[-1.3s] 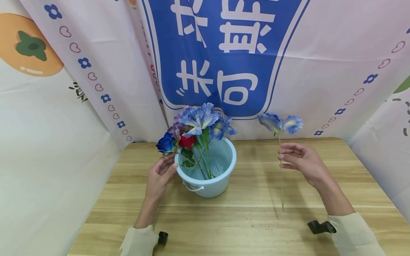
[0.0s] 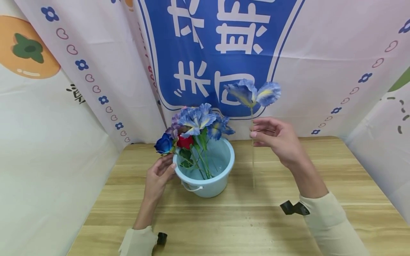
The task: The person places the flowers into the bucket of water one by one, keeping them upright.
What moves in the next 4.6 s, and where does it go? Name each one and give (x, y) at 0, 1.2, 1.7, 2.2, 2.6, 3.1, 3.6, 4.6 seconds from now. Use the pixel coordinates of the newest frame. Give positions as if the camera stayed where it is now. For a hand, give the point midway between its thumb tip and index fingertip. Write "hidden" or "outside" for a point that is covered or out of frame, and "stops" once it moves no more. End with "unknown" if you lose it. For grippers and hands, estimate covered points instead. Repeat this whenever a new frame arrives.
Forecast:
blue iris flower with long stem: (251, 99) (218, 84) (203, 88) (197, 105) (197, 116) (196, 120) (198, 120) (202, 126)
right hand: (245, 129) (215, 114) (202, 118) (196, 130) (196, 139) (197, 143) (198, 142) (224, 143)

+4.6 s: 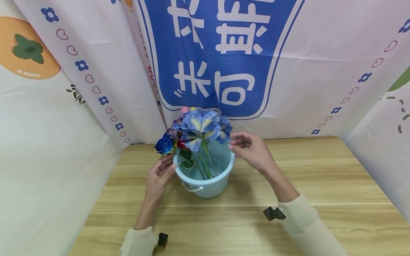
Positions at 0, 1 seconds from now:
right hand: (224, 143) (267, 150)

